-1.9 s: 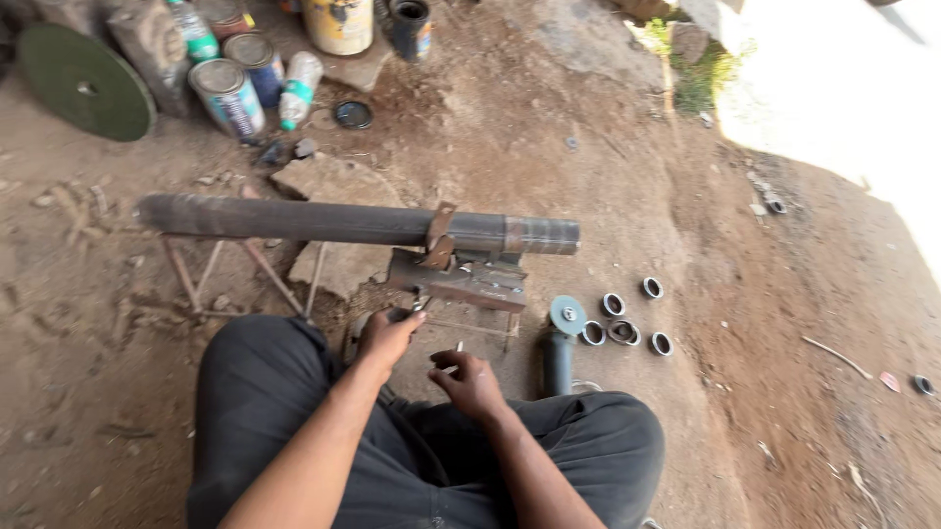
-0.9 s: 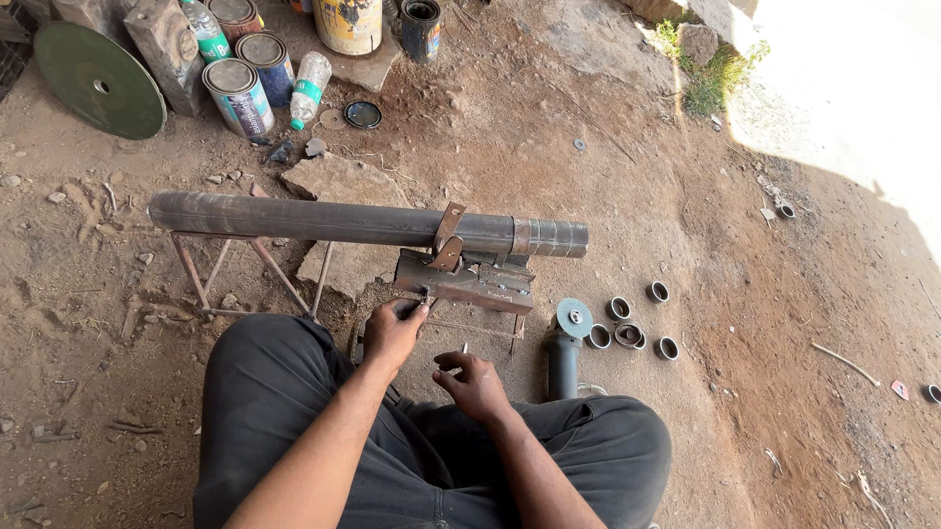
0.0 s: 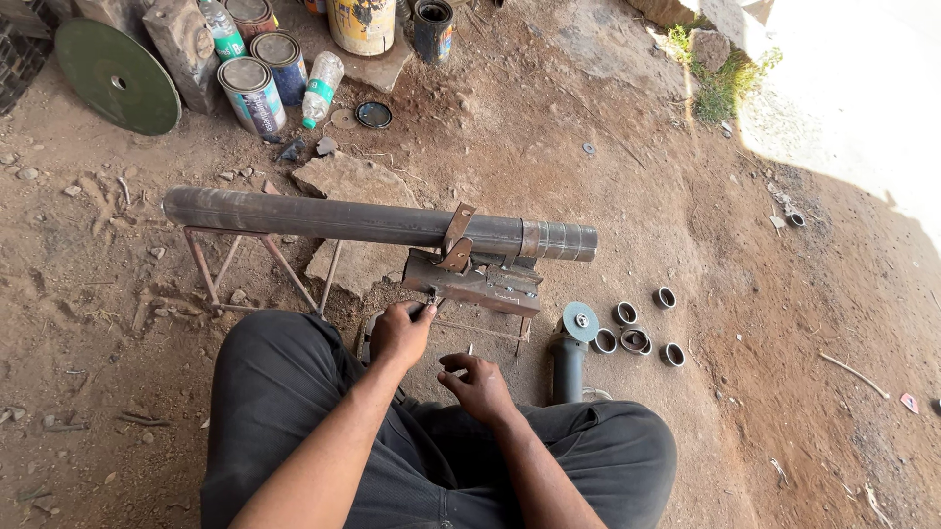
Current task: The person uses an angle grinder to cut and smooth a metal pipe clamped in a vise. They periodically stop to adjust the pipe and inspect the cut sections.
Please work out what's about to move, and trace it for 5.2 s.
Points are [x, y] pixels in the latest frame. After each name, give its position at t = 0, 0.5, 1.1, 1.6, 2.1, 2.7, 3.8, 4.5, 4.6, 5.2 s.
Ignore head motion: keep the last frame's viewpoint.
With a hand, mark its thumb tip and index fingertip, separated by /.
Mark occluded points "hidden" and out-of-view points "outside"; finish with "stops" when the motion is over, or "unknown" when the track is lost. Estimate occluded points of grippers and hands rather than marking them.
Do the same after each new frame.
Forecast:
long dark metal pipe: [379, 222] [379, 222] [379, 222] [379, 222] [379, 222] [355, 221] [377, 229] [424, 235] stops
small metal vise handle: [425, 307] [425, 307] [435, 329] [422, 304] [420, 315] stops
left hand: [431, 308]/[426, 317] [432, 311]/[425, 315] [442, 327]/[431, 318] [426, 309]/[416, 303] [419, 282]/[415, 243] [361, 250]/[386, 203] [368, 246]/[382, 208] [376, 234]/[393, 205] [377, 237]/[392, 207] [378, 247]/[391, 225]
right hand: [441, 374]/[442, 360] [440, 376]/[442, 362] [445, 368]/[451, 345] [440, 368]/[444, 360] [482, 344]/[481, 324] [553, 346]/[555, 337] [540, 347]/[544, 338] [551, 354]/[551, 348] stops

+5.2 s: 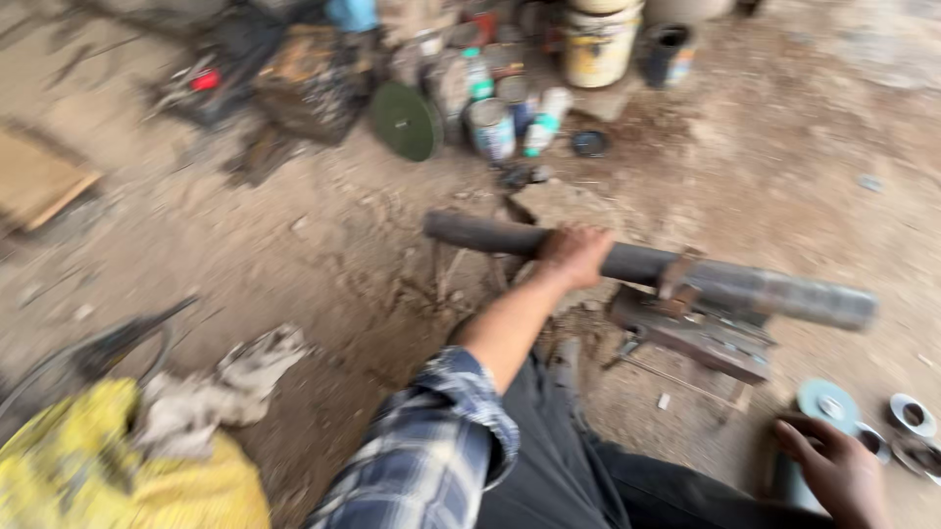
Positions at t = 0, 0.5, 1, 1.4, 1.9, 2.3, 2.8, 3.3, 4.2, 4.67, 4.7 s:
long dark metal pipe: [635, 264] [635, 258] [578, 255] [576, 250] [583, 255] [584, 251] [584, 250] [605, 254] [590, 253] stops
left hand: [587, 266]/[603, 246] [583, 257]/[603, 232] [558, 285]/[574, 246] [566, 269]/[576, 240] [568, 282]/[584, 233] [572, 278]/[588, 232] [570, 277]/[582, 232] [578, 273]/[593, 238] [571, 282]/[583, 248] [569, 269]/[581, 234] [569, 268]/[583, 229]
right hand: [785, 429]/[787, 420] [786, 419]/[785, 414] [750, 414]/[754, 406] [746, 414]/[750, 407] [749, 415]/[753, 406] [756, 415]/[758, 407] [752, 409]/[752, 399] [765, 415]/[772, 404] [752, 416]/[754, 408] [747, 411]/[746, 403] [746, 411]/[746, 404]

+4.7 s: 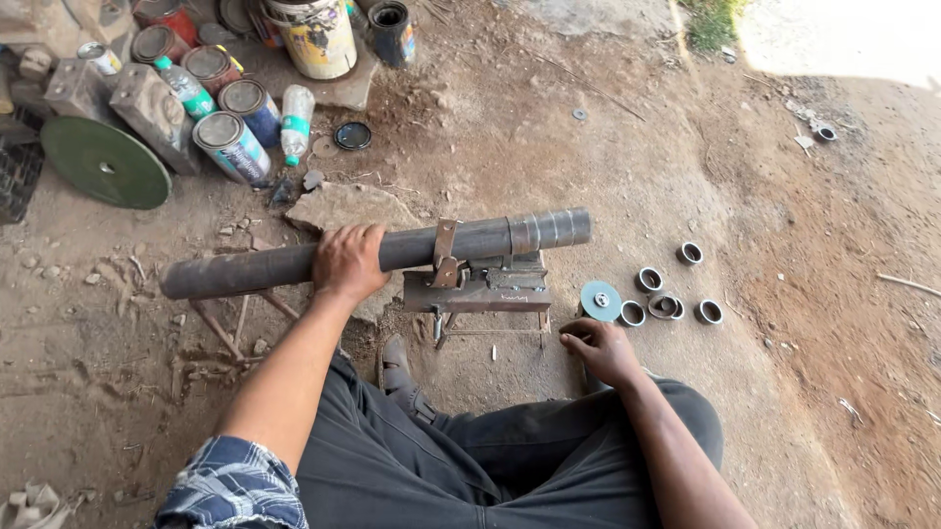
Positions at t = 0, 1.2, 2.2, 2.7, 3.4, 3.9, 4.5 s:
left hand: [382, 267]/[381, 226] [393, 273]/[390, 257] [459, 380]/[456, 360] [463, 377]/[458, 357] [491, 403]/[487, 381] [471, 399]/[475, 377] [488, 414]/[486, 390]
right hand: [565, 338]/[564, 331] [564, 338]/[563, 332] [564, 346]/[564, 339] [613, 358]/[641, 354] [488, 324]/[506, 314] [511, 306]/[528, 297] [529, 317]/[540, 304]

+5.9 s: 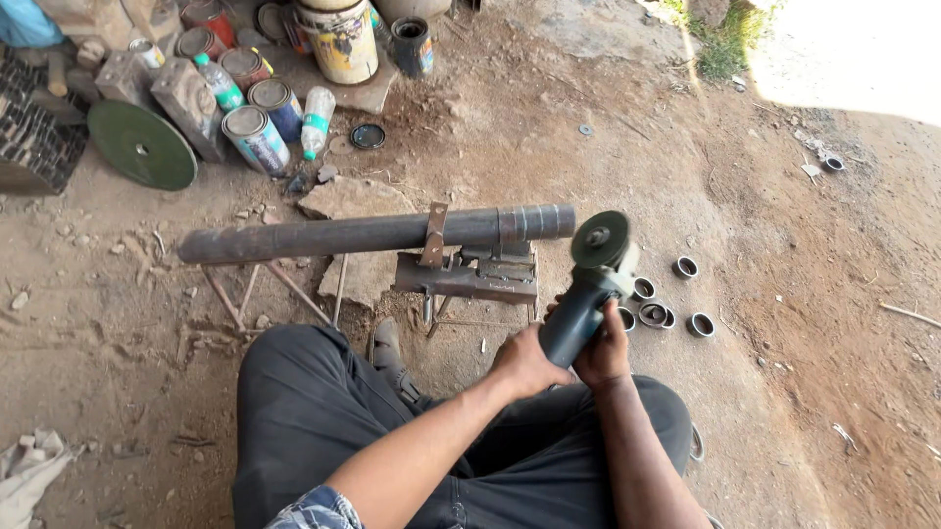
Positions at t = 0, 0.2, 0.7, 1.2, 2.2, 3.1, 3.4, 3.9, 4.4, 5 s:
angle grinder: [588, 288] [605, 290] [616, 295] [624, 307] [624, 297] stops
left hand: [572, 385]/[551, 341] [573, 377]/[555, 332] [589, 382]/[563, 339] [552, 396]/[546, 345] [387, 267]/[392, 237] [388, 267]/[391, 235] [389, 267]/[392, 234] [387, 257]/[391, 235] stops
right hand: [619, 303]/[573, 290] [633, 307]/[585, 288] [649, 309]/[595, 299] [603, 310]/[603, 305] [600, 311]/[608, 300] stops

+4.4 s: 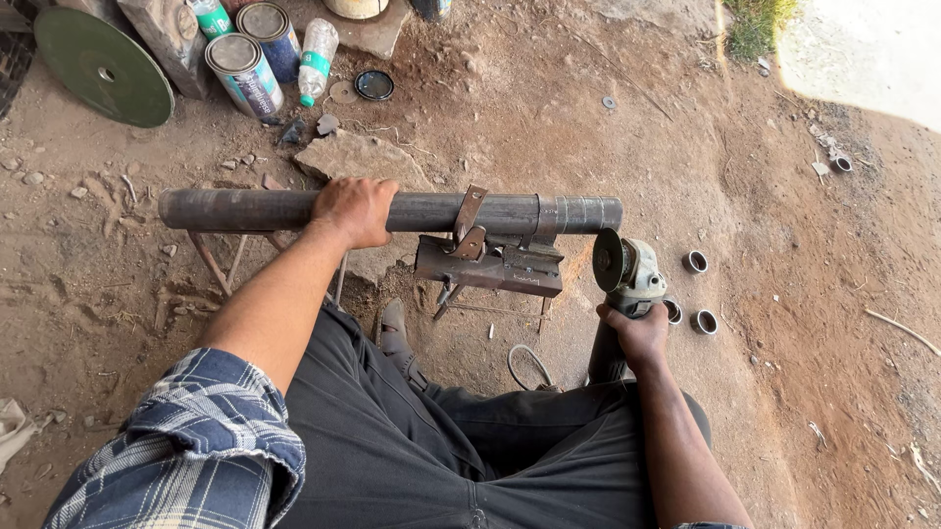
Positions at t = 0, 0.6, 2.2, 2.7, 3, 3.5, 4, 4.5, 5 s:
long dark metal pipe: [393, 212] [396, 211] [433, 228] [438, 245] [412, 249] stops
angle grinder: [625, 294] [628, 294] hidden hidden hidden [795, 340] outside outside [730, 251]
left hand: [379, 230]/[382, 204] [383, 230]/[386, 201] [389, 226]/[397, 205] [379, 270]/[380, 205] [249, 375]/[201, 329] [251, 352]/[249, 336] [361, 395]/[376, 386] [337, 388]/[361, 386] [316, 276]/[336, 294]

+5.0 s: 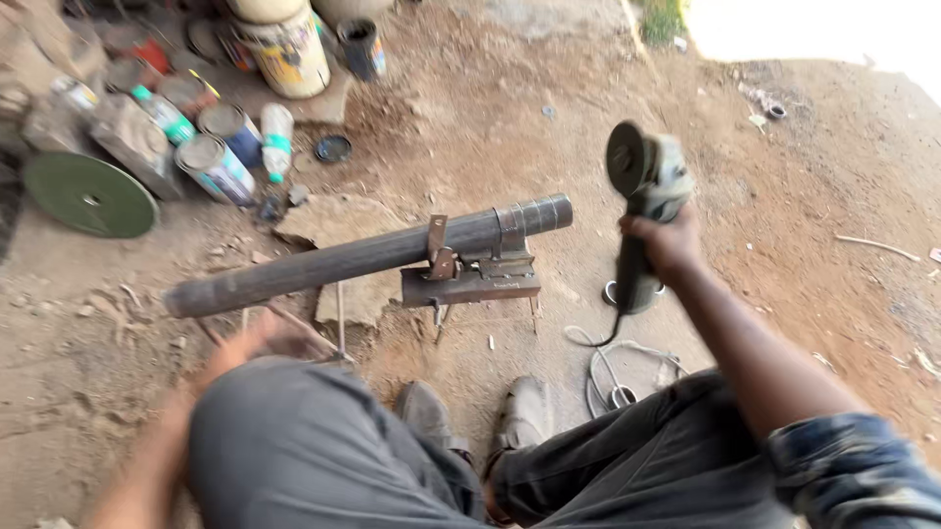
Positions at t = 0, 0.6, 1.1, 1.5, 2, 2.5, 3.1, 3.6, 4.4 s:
long dark metal pipe: [373, 254] [382, 230] [379, 229] [377, 228] [376, 232] stops
angle grinder: [647, 206] [613, 247] [613, 244] [614, 248] [611, 243] stops
left hand: [285, 309]/[308, 323] [393, 260]/[402, 202] [389, 246]/[395, 227] [397, 257]/[400, 231] [400, 259]/[402, 232] [402, 260]/[402, 231] [402, 253]/[403, 226] stops
right hand: [629, 231]/[644, 207] [594, 263]/[606, 252] stops

